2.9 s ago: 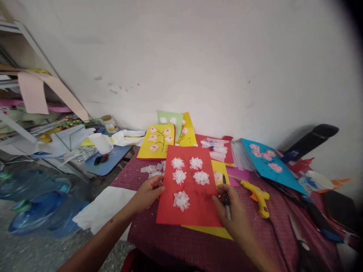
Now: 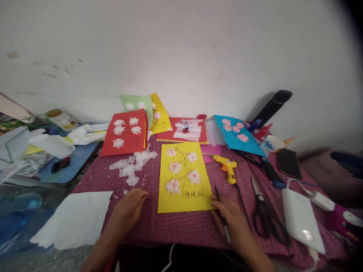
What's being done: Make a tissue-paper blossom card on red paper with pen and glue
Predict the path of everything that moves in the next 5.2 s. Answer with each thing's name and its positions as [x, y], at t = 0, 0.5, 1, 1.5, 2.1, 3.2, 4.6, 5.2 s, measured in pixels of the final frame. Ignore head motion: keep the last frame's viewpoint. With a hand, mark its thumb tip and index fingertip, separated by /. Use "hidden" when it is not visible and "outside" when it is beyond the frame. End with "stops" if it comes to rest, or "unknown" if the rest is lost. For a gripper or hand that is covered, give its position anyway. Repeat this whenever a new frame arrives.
yellow card with blossom branch: [183, 175] [183, 175] [183, 175] [183, 175] [185, 176] [184, 172] [128, 138] [122, 129]
black pen: [222, 215] [221, 212] [222, 212] [223, 212] [222, 212] [227, 201] [150, 126] [139, 122]
left hand: [144, 197]/[149, 197] [133, 192]/[134, 191] [133, 182]/[133, 172] [161, 168]/[160, 162] [167, 173]/[170, 170] [168, 171]/[168, 162] [108, 142]/[111, 136] [106, 130]/[106, 124]
right hand: [217, 210]/[210, 204] [215, 209]/[210, 203] [214, 208]/[210, 202] [214, 209]/[211, 202] [215, 209]/[211, 202] [218, 200]/[213, 190] [149, 130]/[146, 127] [138, 125]/[136, 119]

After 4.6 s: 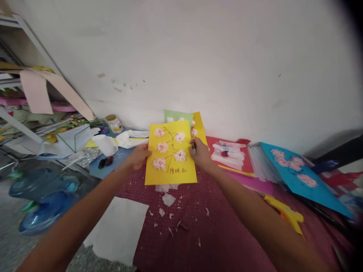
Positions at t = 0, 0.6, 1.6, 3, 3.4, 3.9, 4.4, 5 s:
yellow card with blossom branch: [170, 152] [163, 141] [162, 144] stops
black pen: [194, 145] [180, 137] outside outside outside outside [328, 260] hidden
translucent pen cap: [184, 226] [184, 226] [184, 226] [234, 245] [241, 255] outside hidden hidden
left hand: [155, 154]/[156, 147] [149, 140]/[150, 133] [144, 146]/[147, 142] [240, 255]/[245, 255] [247, 265]/[254, 267] outside [206, 230]/[209, 212] [224, 222]/[230, 208]
right hand: [192, 148]/[190, 145] [180, 140]/[178, 134] [256, 266]/[253, 253] outside/[275, 264] outside outside [341, 264]/[314, 237] [292, 236]/[283, 226]

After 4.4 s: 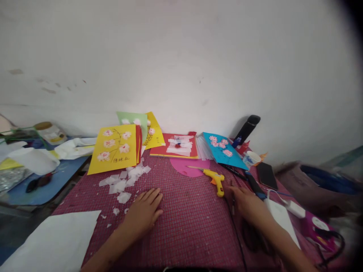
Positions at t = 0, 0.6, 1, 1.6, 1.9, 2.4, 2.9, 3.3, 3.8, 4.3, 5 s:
left hand: [160, 211]/[164, 196] [172, 198]/[177, 186] [173, 188]/[173, 187] [168, 198]/[179, 198] [169, 196]/[178, 196] [152, 194]/[158, 189] [149, 171]/[155, 166] [164, 160]/[162, 160] [175, 155]/[173, 156] [175, 151]/[175, 152] [174, 154]/[173, 155]
right hand: [239, 197]/[228, 187] [217, 191]/[214, 187] [212, 181]/[207, 177] [209, 172]/[207, 173] [203, 164]/[202, 164] [200, 203]/[197, 201] [201, 216]/[197, 216] [202, 216]/[197, 215] [203, 215]/[198, 217] [202, 206]/[197, 207] [194, 157]/[195, 155]

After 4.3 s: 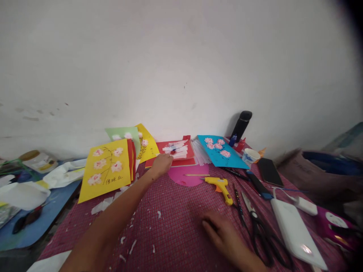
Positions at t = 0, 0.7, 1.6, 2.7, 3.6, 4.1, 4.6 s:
blank red paper sheet: hidden hidden hidden [183, 159] [244, 267] [232, 254] [221, 242]
left hand: [171, 161]/[170, 162] [170, 164]/[169, 166] [169, 163]/[167, 165] [174, 159]/[168, 161] [164, 234]/[169, 216] outside/[169, 245] [165, 267]/[168, 233]
right hand: [205, 221]/[200, 223] [191, 164]/[192, 161] unknown

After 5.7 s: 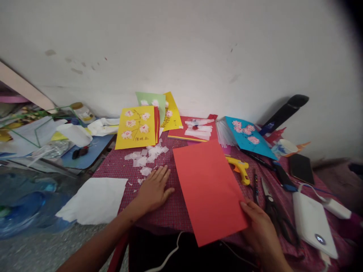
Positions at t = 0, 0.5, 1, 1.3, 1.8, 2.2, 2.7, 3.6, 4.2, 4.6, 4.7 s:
blank red paper sheet: [209, 189] [209, 190] [209, 191] [206, 192] [190, 195] [197, 195] [185, 181] [195, 194] stops
left hand: [173, 189]/[172, 171] [167, 197]/[165, 177] [159, 186]/[162, 175] [158, 182]/[158, 186] [165, 178]/[165, 172] [173, 194]/[177, 193] [163, 174]/[167, 174] [173, 176]/[176, 172] [185, 202]/[190, 181] [182, 180]/[187, 168] [180, 170]/[185, 163]
right hand: [239, 202]/[236, 198] [239, 202]/[238, 199] [239, 203]/[238, 198] [239, 203]/[237, 198] [222, 207]/[218, 196] [231, 193]/[229, 186] [216, 216]/[210, 212] [228, 217]/[226, 210] [218, 215]/[212, 204] stops

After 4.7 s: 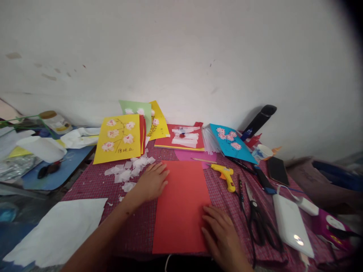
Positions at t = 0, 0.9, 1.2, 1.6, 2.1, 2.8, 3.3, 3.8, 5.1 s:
black pen: [241, 194] [241, 194] [241, 194] [241, 194] [242, 188] [197, 200] [198, 193] [197, 192] [199, 225]
translucent pen cap: [239, 180] [239, 180] [239, 180] [239, 180] [241, 178] [197, 184] [197, 176] [195, 177] [181, 190]
left hand: [166, 183]/[172, 175] [159, 175]/[163, 177] [167, 183]/[171, 171] [169, 193]/[172, 174] [170, 194]/[173, 174] [170, 197]/[172, 175] [169, 187]/[172, 177] [167, 180]/[172, 181] [181, 186]/[182, 190]
right hand: [207, 228]/[202, 219] [193, 208]/[186, 195] [190, 225]/[184, 224] [247, 207]/[240, 202] [242, 185]/[241, 183] [196, 195]/[196, 200] [196, 188]/[193, 183] [195, 188]/[192, 185] [191, 211]/[186, 209]

